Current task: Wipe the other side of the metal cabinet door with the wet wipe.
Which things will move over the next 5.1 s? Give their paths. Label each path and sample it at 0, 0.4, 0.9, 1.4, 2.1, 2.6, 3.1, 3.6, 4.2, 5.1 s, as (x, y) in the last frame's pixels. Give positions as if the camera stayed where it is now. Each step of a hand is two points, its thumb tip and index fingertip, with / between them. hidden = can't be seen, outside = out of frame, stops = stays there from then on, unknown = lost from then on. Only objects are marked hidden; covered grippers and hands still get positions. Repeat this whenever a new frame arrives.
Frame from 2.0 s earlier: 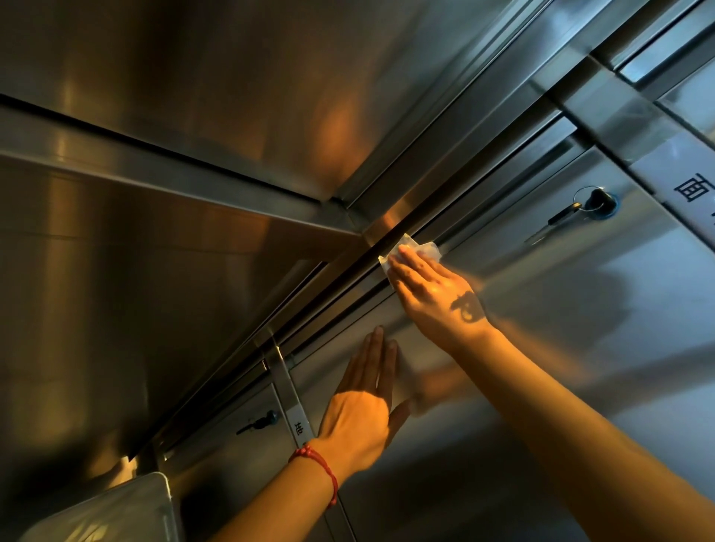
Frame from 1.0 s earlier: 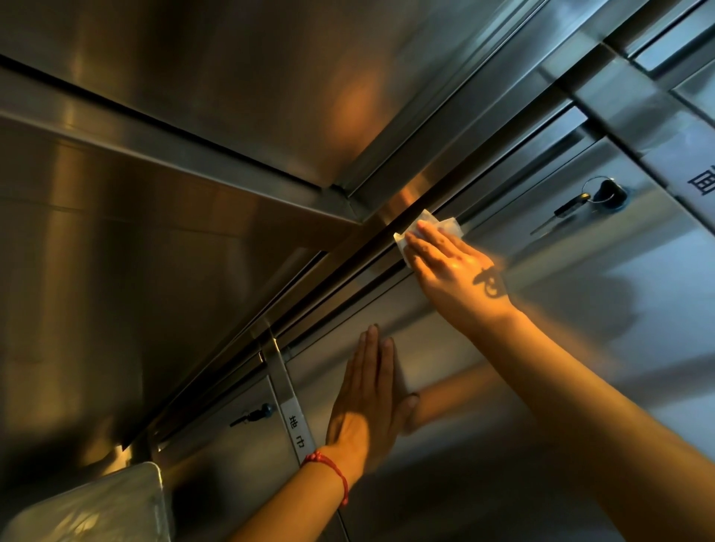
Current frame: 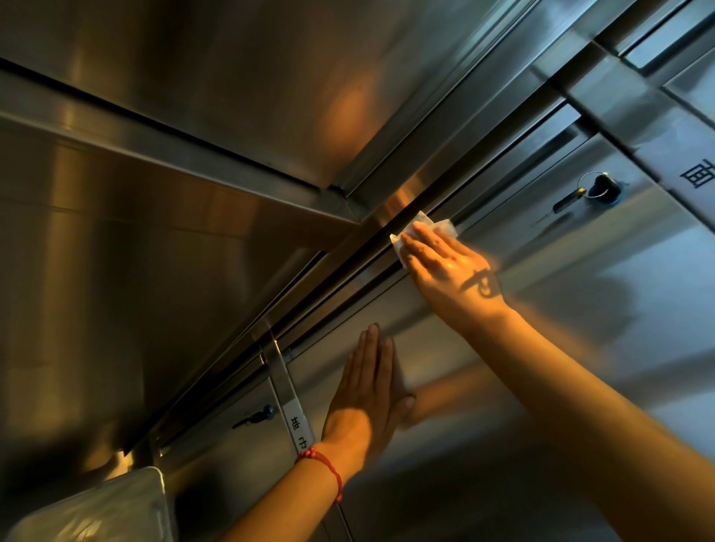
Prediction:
white wet wipe: (421, 234) (429, 226) (416, 238) (393, 256) (385, 262) (386, 260) (400, 249) (406, 245) (436, 220) (456, 205)
left hand: (409, 390)/(384, 334) (409, 388)/(383, 333) (401, 395)/(382, 339) (403, 396)/(386, 339) (387, 417)/(367, 352) (390, 403)/(366, 347) (387, 433)/(366, 363) (393, 405)/(372, 347) (391, 406)/(368, 351) (388, 405)/(367, 352)
right hand: (428, 263)/(416, 261) (435, 254)/(424, 251) (408, 267)/(404, 259) (381, 273)/(371, 245) (379, 280)/(370, 264) (385, 288)/(379, 285) (398, 277)/(392, 271) (403, 271)/(399, 264) (435, 245)/(429, 235) (450, 227)/(434, 202)

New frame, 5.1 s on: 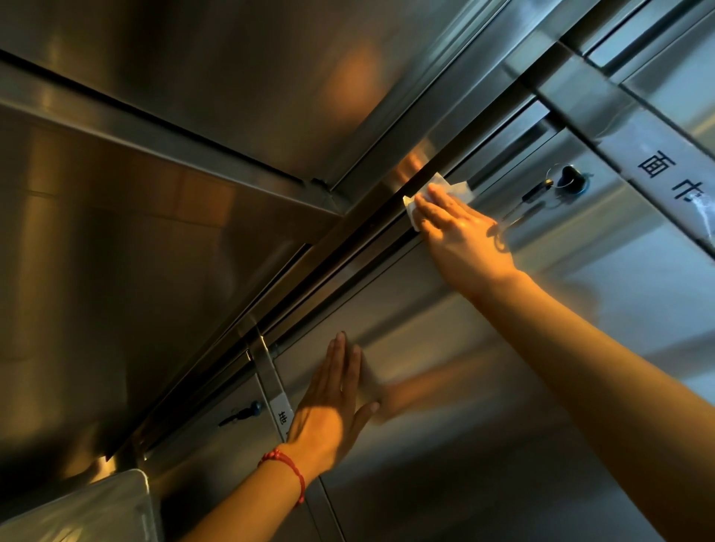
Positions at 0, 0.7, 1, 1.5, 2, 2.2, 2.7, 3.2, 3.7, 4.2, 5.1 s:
white wet wipe: (436, 197) (445, 190) (444, 191) (407, 224) (389, 240) (386, 241) (367, 257) (353, 270) (377, 251) (442, 195) (427, 206)
left hand: (375, 394)/(353, 342) (372, 409)/(354, 346) (376, 406)/(356, 343) (376, 393)/(350, 339) (376, 393)/(353, 340) (376, 393)/(351, 340) (373, 398)/(356, 341) (373, 393)/(353, 342) (372, 415)/(358, 349) (368, 421)/(354, 356) (375, 392)/(349, 338)
right hand: (430, 218)/(415, 195) (435, 214)/(434, 200) (430, 211)/(426, 188) (397, 241)/(391, 222) (386, 262)/(377, 254) (384, 276)/(382, 272) (357, 277)/(349, 252) (350, 295)/(345, 290) (378, 282)/(376, 284) (435, 217)/(426, 189) (418, 230)/(414, 206)

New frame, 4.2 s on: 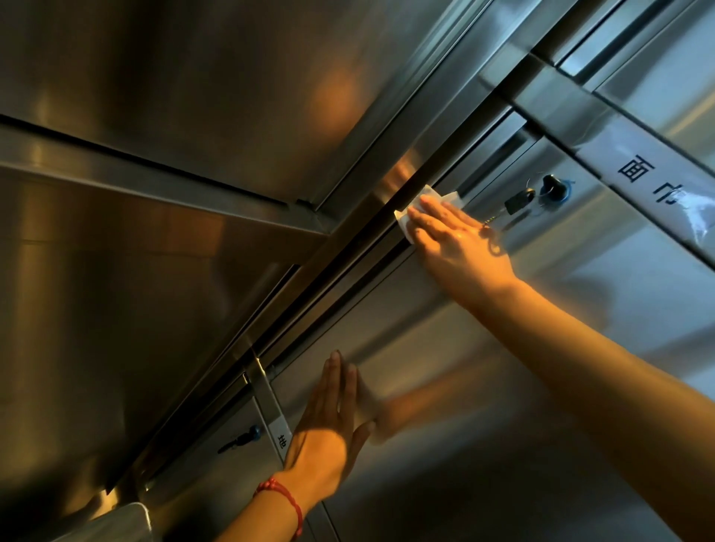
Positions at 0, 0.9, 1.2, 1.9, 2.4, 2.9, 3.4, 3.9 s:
white wet wipe: (427, 209) (413, 220) (386, 247) (368, 286) (372, 330) (367, 393) (273, 473) outside
left hand: (369, 441)/(351, 374) (374, 411)/(344, 357) (371, 414)/(348, 362) (351, 417)/(344, 365) (315, 399)/(321, 349) (264, 436)/(290, 386) (213, 465)/(234, 425) (133, 532)/(153, 494)
right hand: (420, 232)/(411, 203) (406, 245)/(401, 221) (374, 268)/(375, 241) (373, 328)/(363, 298) (364, 370)/(360, 336) (334, 441)/(358, 395) (243, 534)/(264, 476) outside

